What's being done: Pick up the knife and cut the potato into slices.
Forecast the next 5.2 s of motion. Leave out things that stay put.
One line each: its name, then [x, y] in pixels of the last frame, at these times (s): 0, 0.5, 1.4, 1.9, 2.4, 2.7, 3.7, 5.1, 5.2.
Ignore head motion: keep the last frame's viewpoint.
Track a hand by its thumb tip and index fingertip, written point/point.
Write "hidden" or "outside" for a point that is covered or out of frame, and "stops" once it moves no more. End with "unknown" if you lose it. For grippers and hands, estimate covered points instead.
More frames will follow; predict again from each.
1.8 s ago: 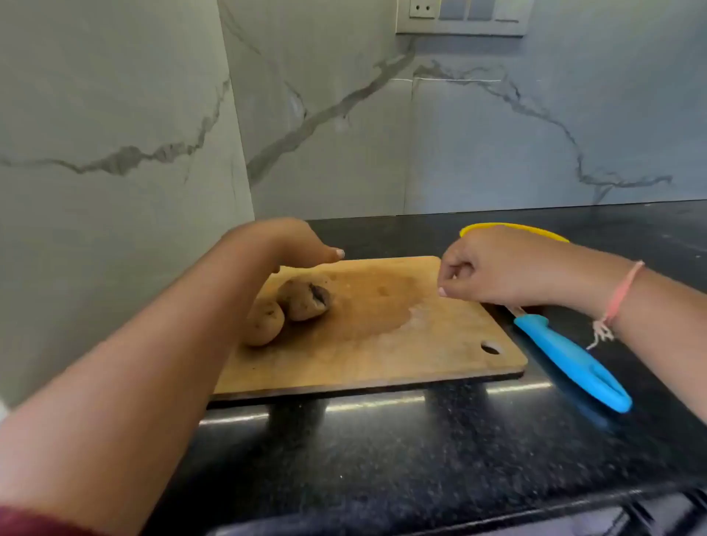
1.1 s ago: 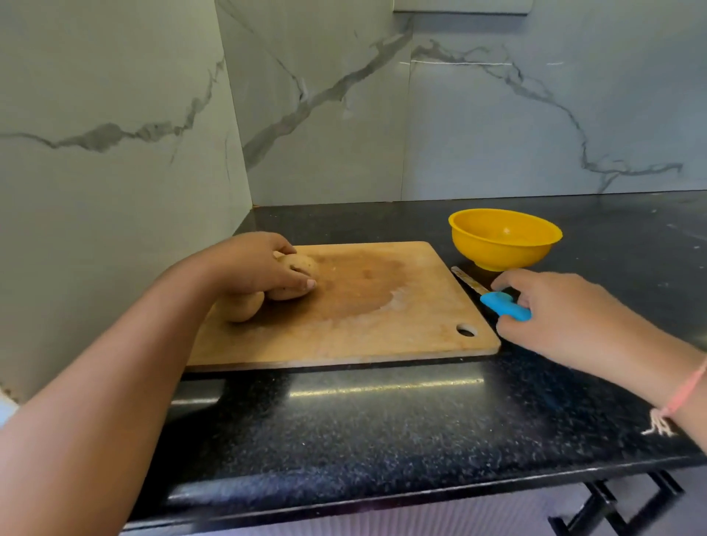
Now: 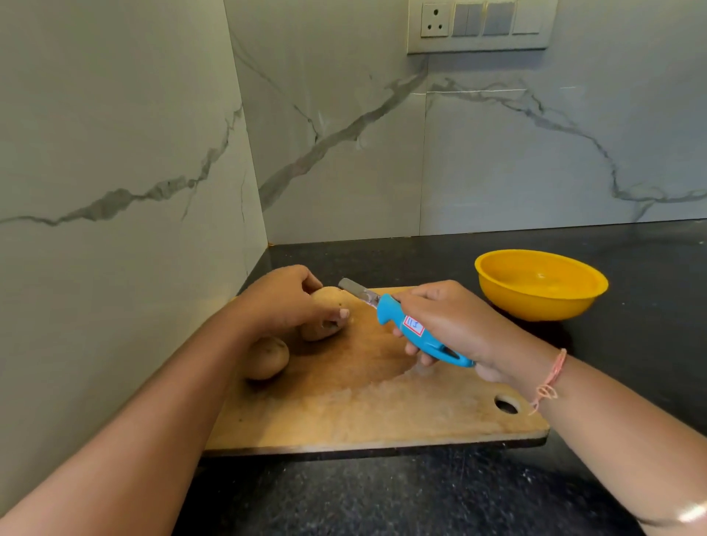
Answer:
knife with blue handle: [397, 315] [402, 320] [395, 321] [395, 323] [387, 322] [396, 340] [412, 330] [399, 357] [412, 358]
large potato with dark blemish: [325, 312] [324, 326] [331, 311] stops
left hand: [347, 306]/[327, 289] [299, 335]/[349, 292] [354, 329]/[342, 281] [350, 331]/[344, 288] [355, 330]/[345, 286] [357, 328]/[345, 285] [353, 334]/[338, 286] stops
right hand: [395, 295]/[384, 300] [401, 302]/[389, 309] [390, 315]/[379, 317] [391, 319]/[380, 306] [379, 328]/[378, 309] [388, 343]/[384, 315] [407, 327]/[397, 309] [394, 362]/[391, 337] [408, 361]/[404, 335]

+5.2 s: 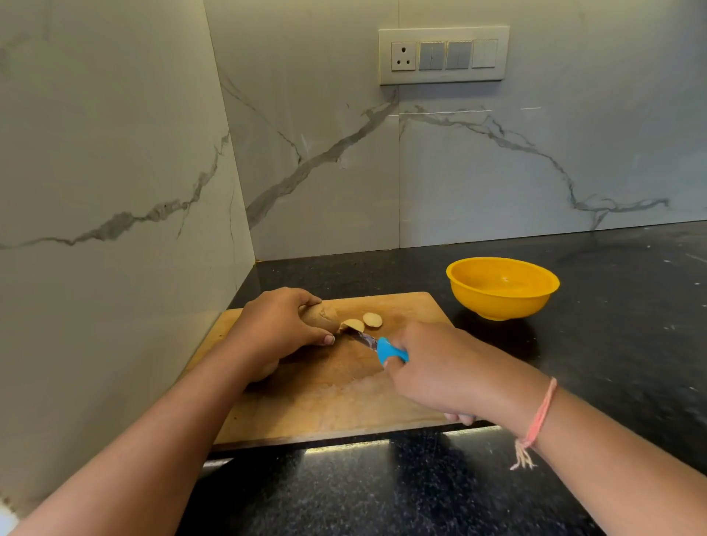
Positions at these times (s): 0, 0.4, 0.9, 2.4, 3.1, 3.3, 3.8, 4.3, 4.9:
knife with blue handle: [389, 351] [371, 324] [345, 321] [388, 345] [366, 328] [355, 332] [338, 317] [333, 327] [353, 351]
left hand: [337, 335]/[324, 294] [332, 332]/[318, 289] [334, 335]/[318, 302] [330, 335]/[311, 301] [319, 338]/[304, 302] [319, 337]/[300, 297] [319, 339]/[305, 301] [322, 332]/[305, 297] [319, 331]/[301, 299]
right hand: [386, 355]/[383, 335] [373, 323]/[360, 303] [337, 332]/[342, 330] [381, 347]/[379, 325] [364, 327]/[357, 306] [353, 331]/[348, 308] [346, 331]/[340, 308] [330, 337]/[339, 332] [350, 362]/[351, 339]

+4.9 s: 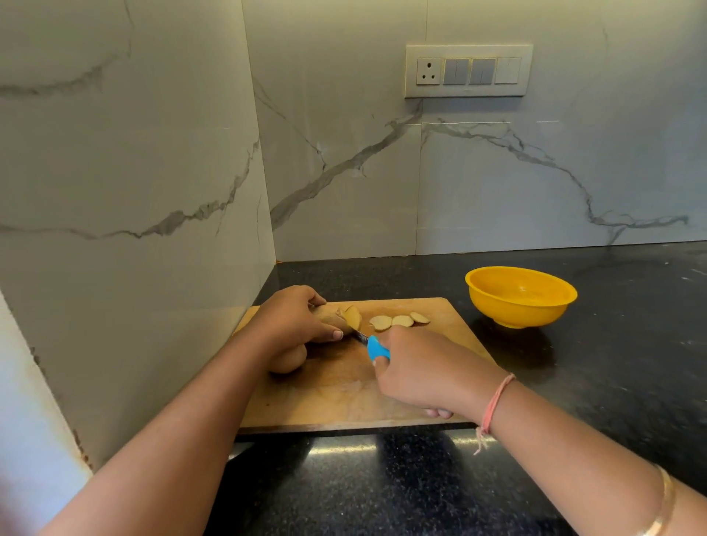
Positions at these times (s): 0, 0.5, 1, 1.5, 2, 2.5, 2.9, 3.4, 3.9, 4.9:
knife with blue handle: [377, 349] [395, 335] [369, 331] [343, 316] [356, 336] [381, 358] [380, 328] [342, 332] [377, 337] [351, 343]
right hand: [375, 359]/[374, 338] [396, 338]/[390, 319] [364, 334]/[363, 329] [356, 334]/[346, 327] [353, 350]/[355, 346] [376, 368]/[382, 361] [378, 325]/[373, 310] [343, 354]/[352, 312] [349, 321]/[359, 331] [350, 357]/[353, 344]

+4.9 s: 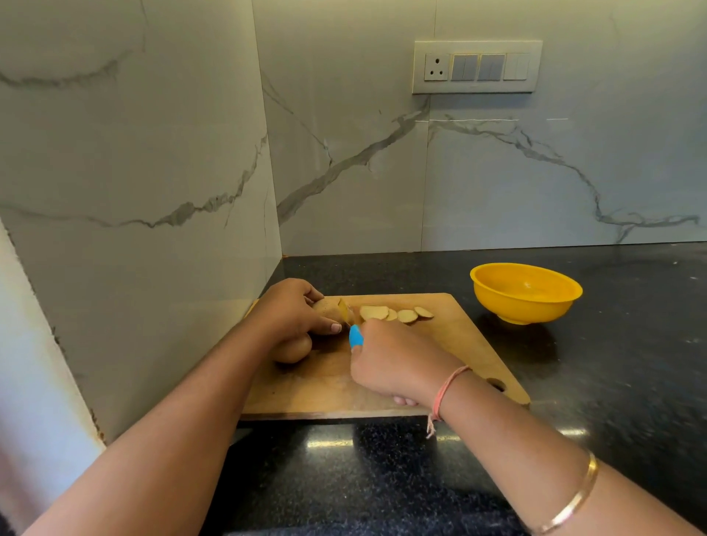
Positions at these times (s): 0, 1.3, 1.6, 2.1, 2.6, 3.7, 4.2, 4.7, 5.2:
knife with blue handle: [356, 336] [372, 323] [356, 324] [370, 343] [352, 338] [372, 319] [354, 324] [361, 327] [337, 318]
left hand: [341, 323]/[324, 295] [339, 329]/[325, 297] [341, 329]/[324, 297] [331, 334]/[325, 301] [340, 325]/[321, 295] [337, 328]/[319, 297] [339, 329]/[323, 298] [343, 336]/[323, 304] [334, 328]/[325, 300]
right hand: [355, 349]/[357, 337] [371, 323]/[366, 308] [350, 336]/[353, 334] [348, 323]/[340, 325] [352, 349]/[355, 341] [364, 316]/[365, 297] [344, 336]/[349, 331] [339, 312]/[338, 314] [333, 332]/[336, 329]

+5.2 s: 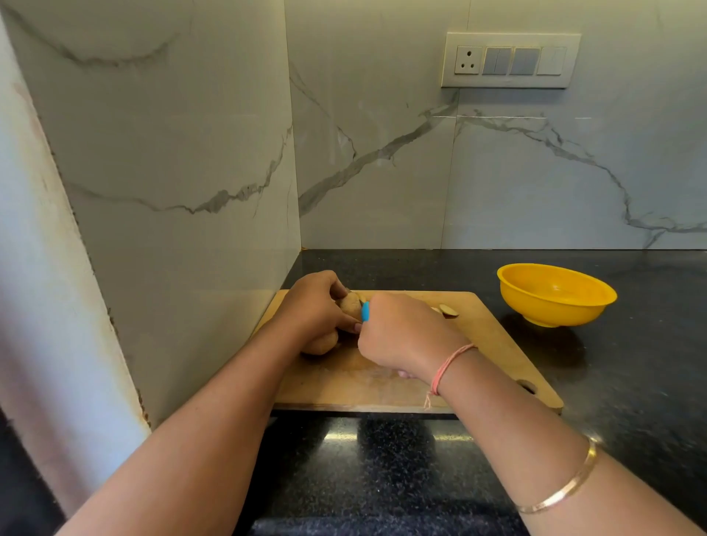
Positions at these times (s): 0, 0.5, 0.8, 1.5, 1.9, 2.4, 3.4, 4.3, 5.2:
knife with blue handle: [366, 312] [369, 317] [368, 309] [373, 317] [373, 313] [372, 321] [400, 341] [380, 334] [394, 329]
right hand: [362, 325]/[364, 323] [362, 332]/[368, 326] [369, 321]/[368, 303] [365, 326]/[372, 326] [363, 313]/[373, 320] [373, 328]/[367, 317] [396, 344]/[387, 325] [380, 340]/[375, 330] [393, 336]/[393, 326]

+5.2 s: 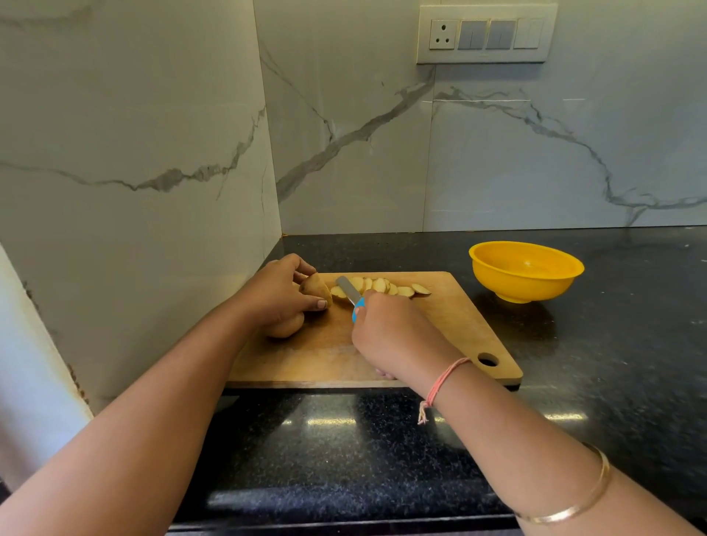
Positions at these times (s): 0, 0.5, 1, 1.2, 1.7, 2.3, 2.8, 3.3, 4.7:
knife with blue handle: [360, 307] [349, 297] [343, 293] [343, 284] [341, 294] [366, 282] [361, 295] [337, 292] [369, 299]
right hand: [358, 314]/[360, 305] [343, 290]/[345, 273] [341, 297]/[342, 290] [340, 288]/[345, 286] [336, 307]/[338, 264] [340, 259]/[352, 276] [334, 279]/[343, 288] [330, 305]/[336, 302] [367, 293]/[363, 287]

